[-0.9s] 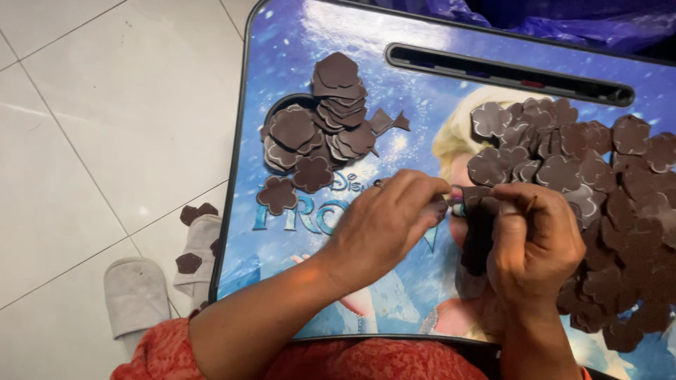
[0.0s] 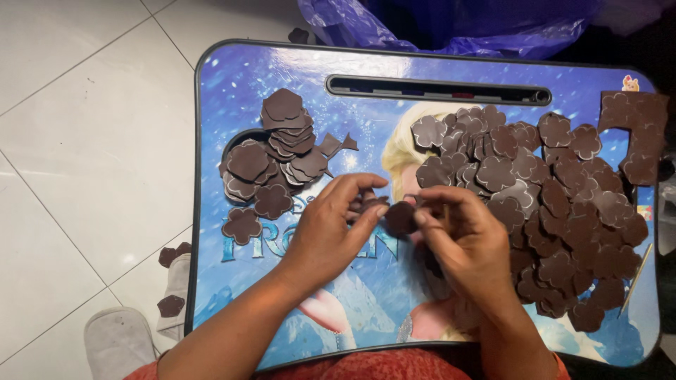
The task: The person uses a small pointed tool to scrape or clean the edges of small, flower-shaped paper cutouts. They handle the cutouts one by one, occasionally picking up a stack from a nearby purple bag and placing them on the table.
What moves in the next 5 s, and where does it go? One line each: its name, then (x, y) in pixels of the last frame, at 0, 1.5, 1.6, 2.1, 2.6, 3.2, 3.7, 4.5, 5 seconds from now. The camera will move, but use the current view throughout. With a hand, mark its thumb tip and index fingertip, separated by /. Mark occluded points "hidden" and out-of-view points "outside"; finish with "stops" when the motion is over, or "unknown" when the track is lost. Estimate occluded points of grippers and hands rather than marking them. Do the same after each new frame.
brown flower-shaped cutout: (373, 205) (330, 178) (377, 220) (382, 230) (382, 234) (382, 235) (383, 235) (389, 233) (389, 232)
small pinkish flower template: (400, 218) (403, 215) (414, 204) (393, 224) (388, 231) stops
thin pointed tool: hidden hidden (453, 198) (443, 213) (423, 212) (406, 217) (409, 219) (414, 228) (412, 234)
left hand: (383, 210)/(382, 182) (341, 209)/(318, 143) (377, 246)/(377, 182) (368, 250)/(366, 219) (366, 244)/(367, 220) (359, 231)/(365, 209) (375, 240)/(369, 221) stops
right hand: (422, 220)/(426, 196) (417, 213)/(410, 204) (428, 205)/(423, 196) (415, 221)/(408, 208) (407, 225)/(395, 213) (398, 230)/(388, 214) (398, 229)/(390, 212) (399, 252)/(407, 220) (398, 252)/(405, 223)

